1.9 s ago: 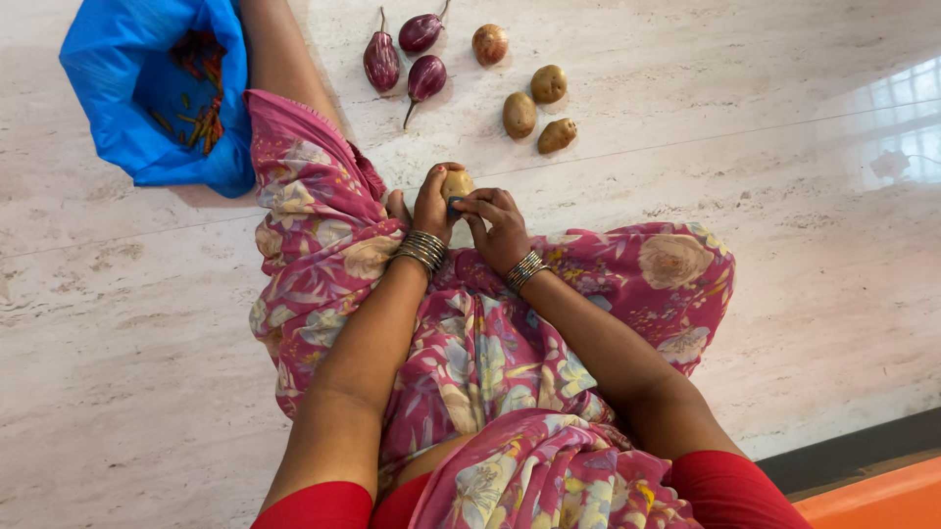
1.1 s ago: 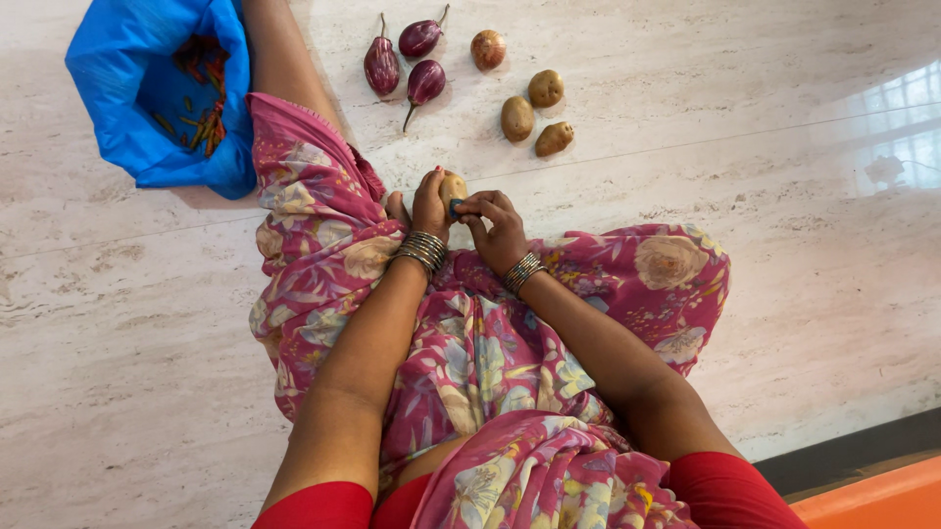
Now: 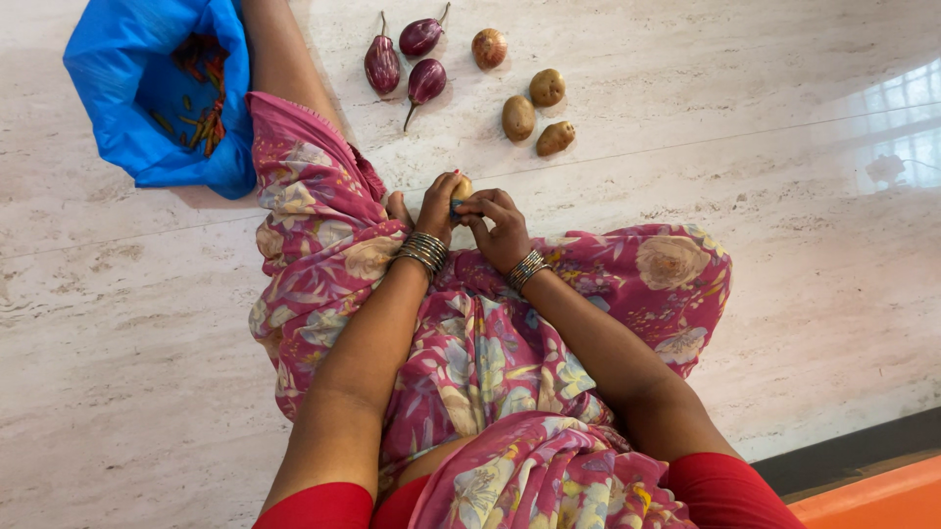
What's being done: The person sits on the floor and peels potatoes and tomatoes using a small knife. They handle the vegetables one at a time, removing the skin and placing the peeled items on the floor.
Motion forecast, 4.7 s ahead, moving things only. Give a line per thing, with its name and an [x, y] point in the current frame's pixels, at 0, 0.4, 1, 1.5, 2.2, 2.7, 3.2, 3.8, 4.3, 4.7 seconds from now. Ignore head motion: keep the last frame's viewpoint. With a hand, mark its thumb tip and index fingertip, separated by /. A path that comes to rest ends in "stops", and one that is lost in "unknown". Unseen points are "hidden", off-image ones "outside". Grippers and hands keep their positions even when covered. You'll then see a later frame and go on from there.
small blue peeling knife: [457, 207] [479, 189] [467, 198] [472, 194] [480, 189] [456, 206] [481, 188] [459, 201] [481, 186] [463, 199]
left hand: [453, 173]/[464, 179] [458, 175]/[469, 182] [456, 177]/[476, 182] [445, 172]/[474, 179] [464, 176]/[481, 190] [435, 168]/[456, 172] [465, 178]/[476, 185] [439, 165]/[458, 168] [469, 174]/[470, 180] [449, 164]/[457, 171]
right hand: [469, 215]/[463, 205] [480, 199]/[481, 186] [477, 205]/[472, 193] [477, 205]/[475, 193] [486, 196]/[483, 183] [463, 220]/[458, 210] [485, 195]/[483, 183] [467, 214]/[459, 205] [484, 193]/[483, 184] [470, 211]/[467, 203]

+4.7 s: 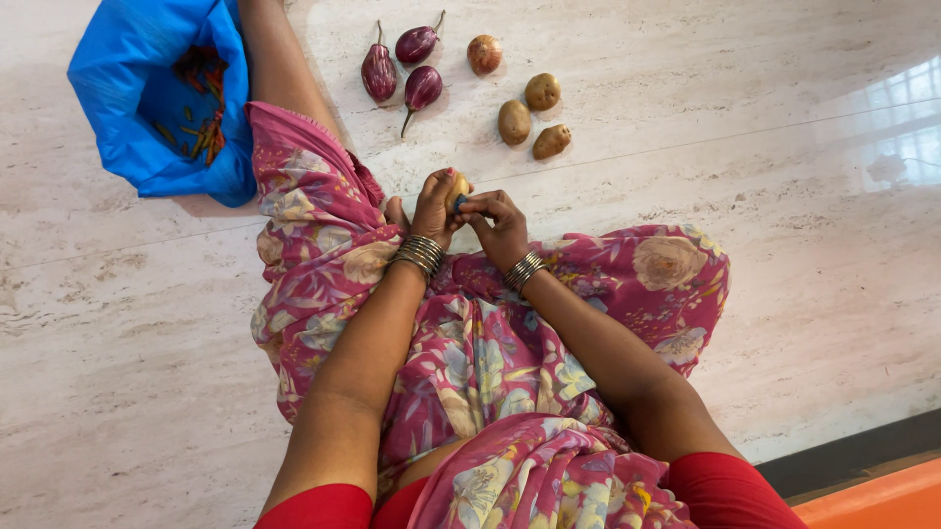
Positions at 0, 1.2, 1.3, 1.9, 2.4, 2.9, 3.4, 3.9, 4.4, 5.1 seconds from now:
small blue peeling knife: [462, 203] [456, 207] [457, 205] [478, 191] [464, 201] [476, 192] [462, 200] [476, 191] [462, 203] [464, 201]
right hand: [468, 215]/[465, 207] [467, 219]/[456, 211] [473, 219]/[458, 210] [481, 201]/[481, 191] [473, 208]/[471, 196] [476, 203]/[478, 193] [470, 213]/[465, 201] [478, 200]/[480, 190] [465, 214]/[464, 203] [467, 212]/[467, 203]

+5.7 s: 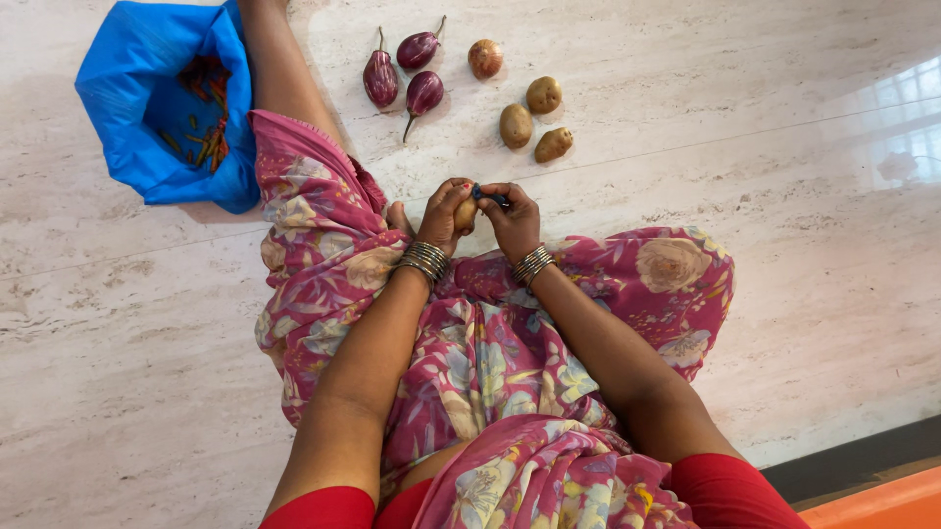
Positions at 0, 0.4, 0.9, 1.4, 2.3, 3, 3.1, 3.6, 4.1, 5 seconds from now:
small blue peeling knife: [479, 193] [458, 212] [478, 194] [454, 216] [460, 207] [478, 191] [479, 190] [455, 212] [478, 193] [481, 192]
left hand: [465, 186]/[471, 185] [448, 177]/[465, 178] [459, 184]/[476, 192] [444, 176]/[455, 178] [435, 172]/[455, 177] [457, 179]/[472, 184] [457, 180]/[471, 183] [444, 177]/[463, 181] [451, 181]/[472, 187] [459, 183]/[477, 189]
right hand: [480, 201]/[483, 190] [466, 221]/[465, 212] [480, 202]/[483, 192] [463, 225]/[458, 216] [466, 218]/[463, 209] [480, 198]/[481, 189] [481, 198]/[482, 189] [464, 223]/[458, 215] [480, 199]/[482, 191] [484, 196]/[484, 188]

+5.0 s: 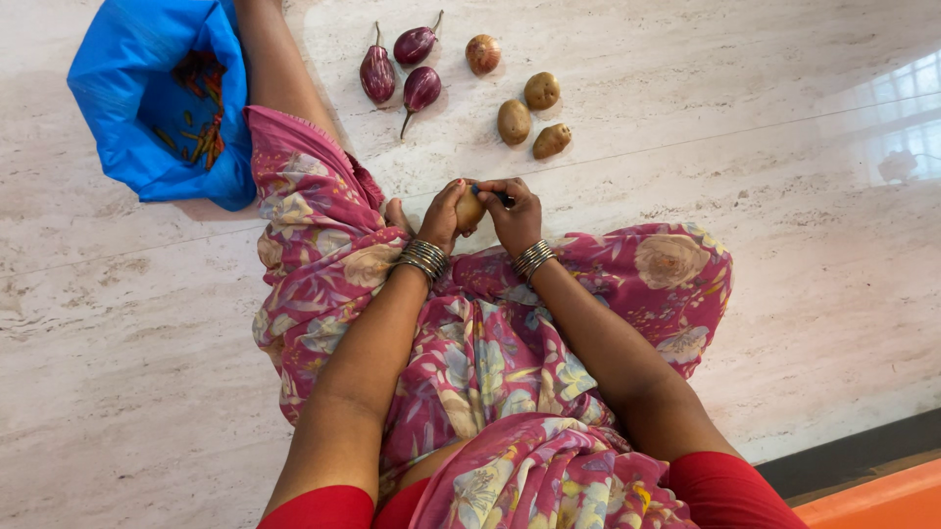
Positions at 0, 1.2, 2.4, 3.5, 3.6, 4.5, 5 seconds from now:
light brown potato: [468, 207] [463, 206] [452, 195] [451, 194] [451, 193] [453, 196] [466, 207]
small blue peeling knife: [479, 191] [476, 192] [466, 189] [459, 197] stops
left hand: [458, 182]/[476, 187] [451, 178]/[469, 184] [428, 169]/[452, 173] [426, 172]/[447, 172] [428, 173]/[448, 173] [430, 175]/[448, 175] [448, 177]/[468, 184]
right hand: [482, 195]/[482, 187] [480, 197]/[481, 188] [477, 201]/[468, 187] [474, 207]/[462, 197] [473, 211]/[456, 202] [472, 212]/[459, 203] [484, 198]/[473, 190]

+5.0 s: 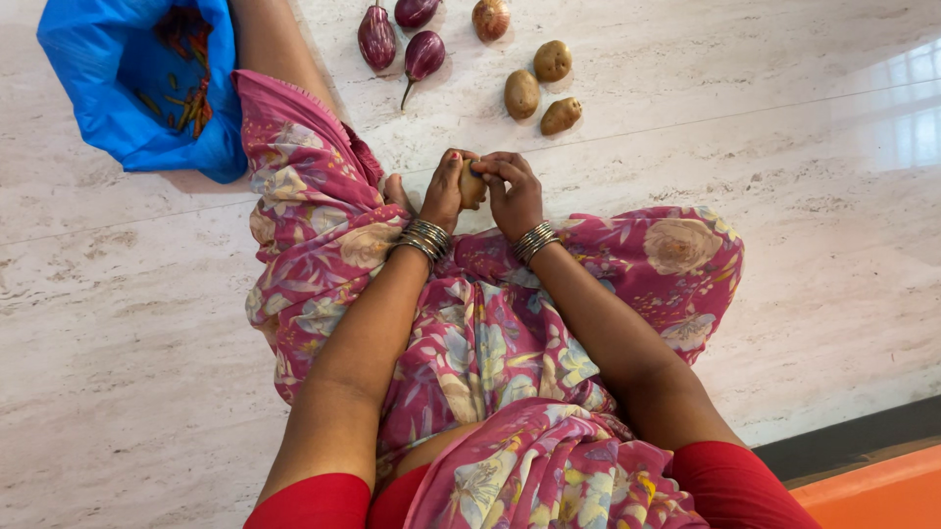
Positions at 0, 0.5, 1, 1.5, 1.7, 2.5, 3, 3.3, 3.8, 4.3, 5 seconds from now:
light brown potato: [470, 184] [456, 171] [475, 185] [459, 173] [464, 172] [459, 171] [469, 186] [461, 178] [467, 178] [464, 178] [473, 179]
left hand: [453, 152]/[474, 160] [432, 148]/[452, 149] [461, 155]/[479, 163] [435, 148]/[456, 150] [444, 150]/[465, 155] [435, 149]/[456, 150] [452, 152]/[475, 163] [440, 149]/[461, 153] [451, 151]/[472, 157] [443, 149]/[464, 153] [460, 162]/[472, 145]
right hand: [491, 176]/[479, 166] [478, 189]/[467, 182] [491, 174]/[483, 165] [479, 186]/[469, 180] [479, 191]/[463, 183] [473, 190]/[463, 181] [483, 176]/[477, 166] [481, 177]/[476, 167] [479, 186]/[464, 178] [482, 175]/[481, 166] [487, 176]/[479, 159]

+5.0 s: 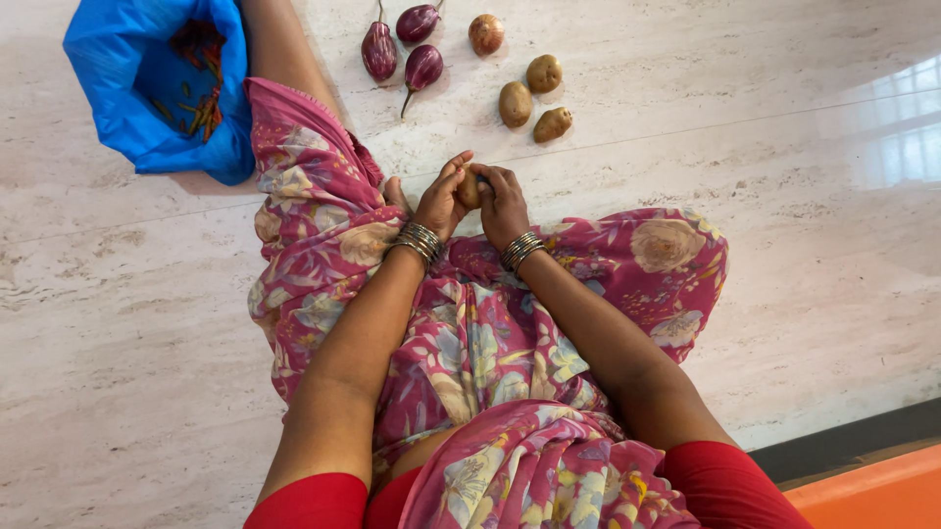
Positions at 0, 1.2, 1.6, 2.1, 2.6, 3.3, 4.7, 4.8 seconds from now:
light brown potato: [470, 187] [560, 96] stops
small blue peeling knife: hidden [572, 97] [603, 91] [597, 87] [586, 91] [574, 89] [580, 77] [582, 77]
left hand: [459, 171]/[470, 155] [478, 184]/[483, 164] [431, 145]/[433, 123] [181, 90]/[182, 71] [209, 13]/outside [250, 34]/[228, 24] [219, 26]/[204, 29] [225, 30]/[209, 19]
right hand: [484, 184]/[476, 167] [538, 117]/[570, 74] [581, 77]/[593, 66] [581, 72]/[571, 75] [561, 73]/[560, 75] [547, 74]/[546, 79] [550, 64]/[555, 62] [551, 62]/[559, 59]

